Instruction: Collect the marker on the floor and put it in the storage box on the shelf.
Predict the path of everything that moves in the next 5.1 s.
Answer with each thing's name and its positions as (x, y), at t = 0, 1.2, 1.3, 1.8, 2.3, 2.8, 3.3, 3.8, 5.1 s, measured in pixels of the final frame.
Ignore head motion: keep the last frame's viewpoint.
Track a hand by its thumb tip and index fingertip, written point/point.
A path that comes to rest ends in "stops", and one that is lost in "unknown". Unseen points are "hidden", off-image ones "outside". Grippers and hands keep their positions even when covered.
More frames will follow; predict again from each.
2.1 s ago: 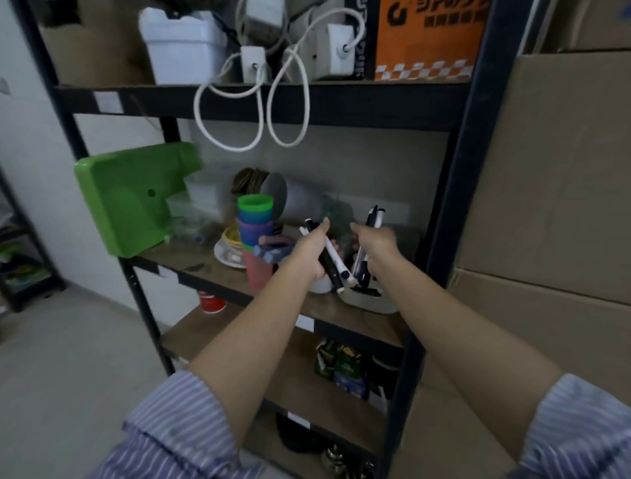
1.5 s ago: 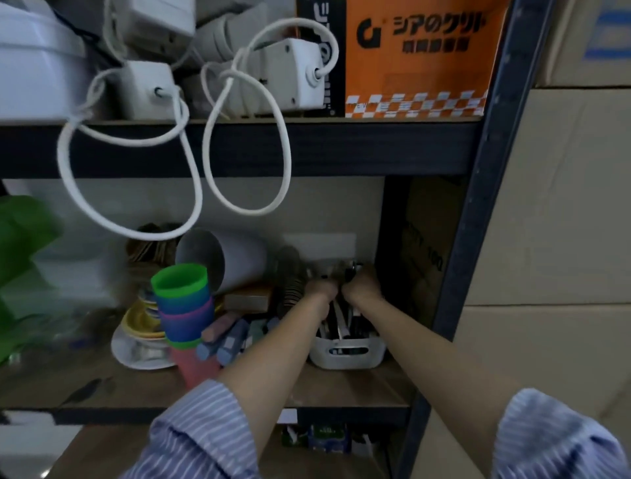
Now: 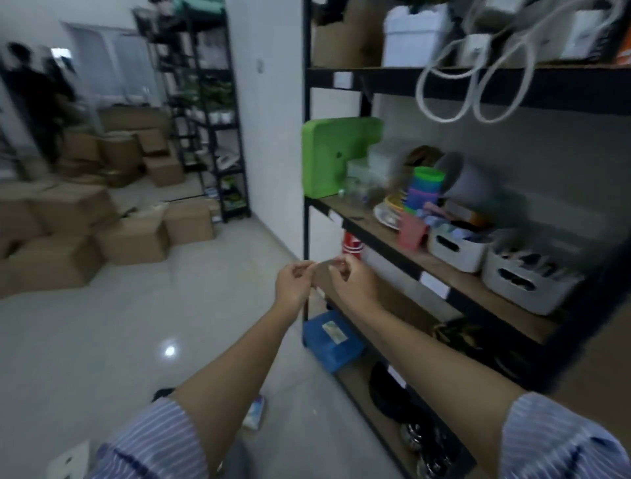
left hand: (312, 267)/(314, 268) outside outside outside outside outside outside outside outside
right hand: (332, 268)/(330, 268) outside outside outside outside outside outside outside outside

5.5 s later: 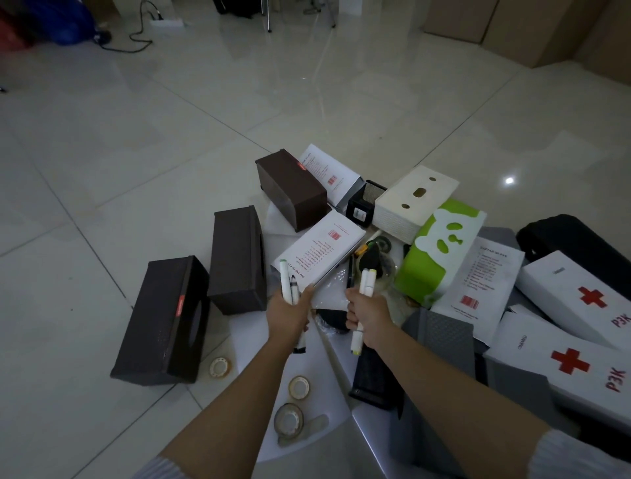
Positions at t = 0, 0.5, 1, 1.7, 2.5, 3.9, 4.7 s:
bunch of white markers with black and green caps: (291, 296) (305, 252) (313, 244) (297, 248) (277, 282) hidden hidden
bunch of white markers with yellow tip: (363, 308) (388, 240) (365, 235) (363, 256) (347, 269) hidden hidden
left hand: (311, 285)/(305, 296) (313, 243)/(300, 232) (328, 253)/(307, 237) (317, 241)/(311, 247) (293, 255)/(292, 268) unknown
right hand: (346, 297)/(351, 295) (380, 229)/(379, 235) (367, 245)/(365, 236) (358, 267)/(359, 260) (317, 263)/(327, 264) unknown

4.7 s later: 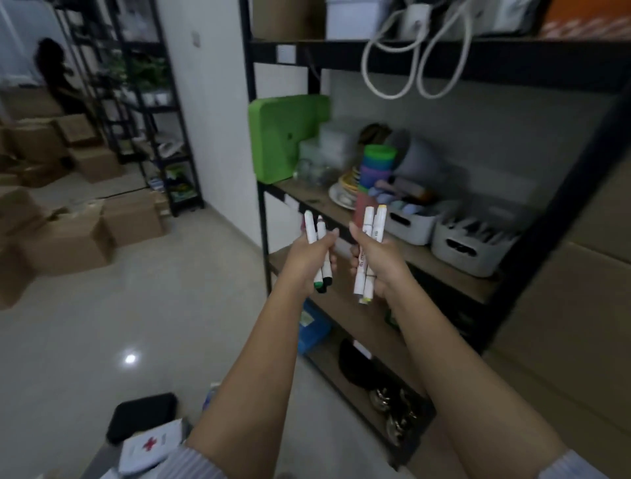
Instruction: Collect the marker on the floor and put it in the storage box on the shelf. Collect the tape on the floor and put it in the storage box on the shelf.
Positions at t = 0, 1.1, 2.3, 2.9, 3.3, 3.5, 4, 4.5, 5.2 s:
bunch of white markers with black and green caps: (318, 252) (457, 218) hidden hidden hidden hidden hidden hidden hidden
bunch of white markers with yellow tip: (369, 254) (492, 233) hidden hidden hidden hidden hidden hidden hidden
left hand: (338, 234)/(339, 245) (470, 205)/(461, 192) (474, 241)/(474, 222) (442, 236)/(450, 228) (333, 277)/(334, 271) (252, 329)/(247, 320) outside outside outside
right hand: (348, 227)/(354, 243) (494, 212)/(503, 219) (487, 230)/(503, 217) (467, 227)/(468, 216) (350, 274)/(350, 270) (263, 322)/(272, 318) outside outside outside

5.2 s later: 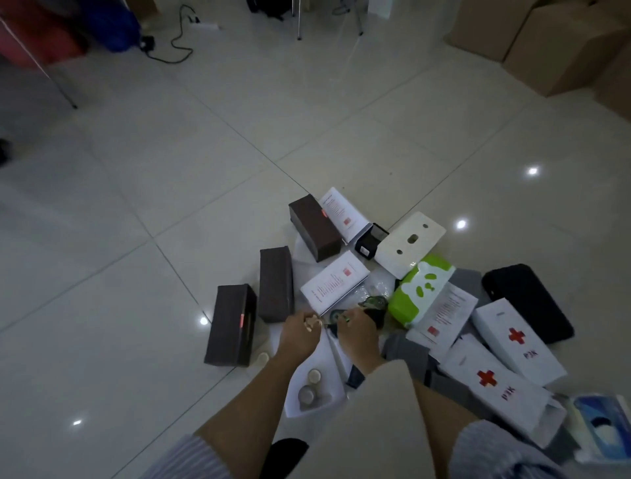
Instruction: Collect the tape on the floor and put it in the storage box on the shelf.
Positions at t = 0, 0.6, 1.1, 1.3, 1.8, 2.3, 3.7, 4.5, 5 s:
small yellow tape roll: (262, 359) (262, 359) hidden hidden hidden hidden hidden hidden (298, 338)
small yellow tape roll: (314, 376) (314, 376) (314, 376) (313, 376) (316, 368) (334, 352) (333, 337) stops
dark tape roll: (307, 396) (307, 396) (307, 396) (307, 396) (307, 396) (306, 393) hidden hidden (295, 337)
small yellow tape roll: hidden (306, 333) (306, 333) (306, 333) (306, 333) (306, 333) (306, 333) (290, 336) hidden
small yellow tape roll: hidden (316, 326) (316, 326) (316, 326) (316, 326) (316, 326) (316, 326) (316, 326) (328, 319)
left hand: (318, 324)/(314, 319) (303, 347)/(304, 340) (274, 369)/(273, 348) (268, 372)/(272, 353) (297, 381)/(299, 375) (315, 401)/(305, 383) (304, 337)/(296, 334) (291, 335)/(291, 328) (310, 330)/(306, 329)
right hand: (343, 318)/(343, 328) (328, 344)/(325, 339) (313, 375)/(303, 361) (317, 380)/(305, 365) (316, 376)/(310, 360) (320, 355)/(331, 352) (326, 327)/(325, 324) (305, 329)/(323, 320) (327, 316)/(326, 316)

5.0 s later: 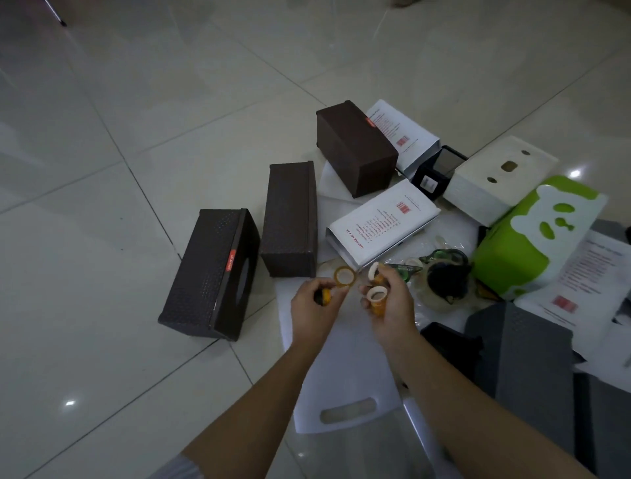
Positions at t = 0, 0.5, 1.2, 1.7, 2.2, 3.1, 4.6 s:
small yellow tape roll: (324, 295) (327, 297) (332, 299) (348, 257) hidden hidden hidden
small yellow tape roll: (378, 306) (396, 303) (415, 304) (432, 260) hidden hidden hidden
dark tape roll: (318, 296) (322, 300) (327, 307) (346, 267) hidden hidden hidden
small yellow tape roll: hidden hidden (337, 293) (352, 249) hidden hidden hidden
small yellow tape roll: (375, 272) (395, 273) (417, 274) (440, 230) hidden hidden hidden
thin yellow tape roll: (344, 276) (345, 276) (341, 287) (354, 241) hidden hidden hidden
left hand: (345, 287)/(338, 285) (353, 282)/(340, 261) (330, 270)/(350, 277) (347, 222)/(362, 223) unknown
right hand: (375, 265)/(372, 267) (398, 268)/(382, 265) (425, 260)/(400, 259) (447, 219)/(422, 210) unknown

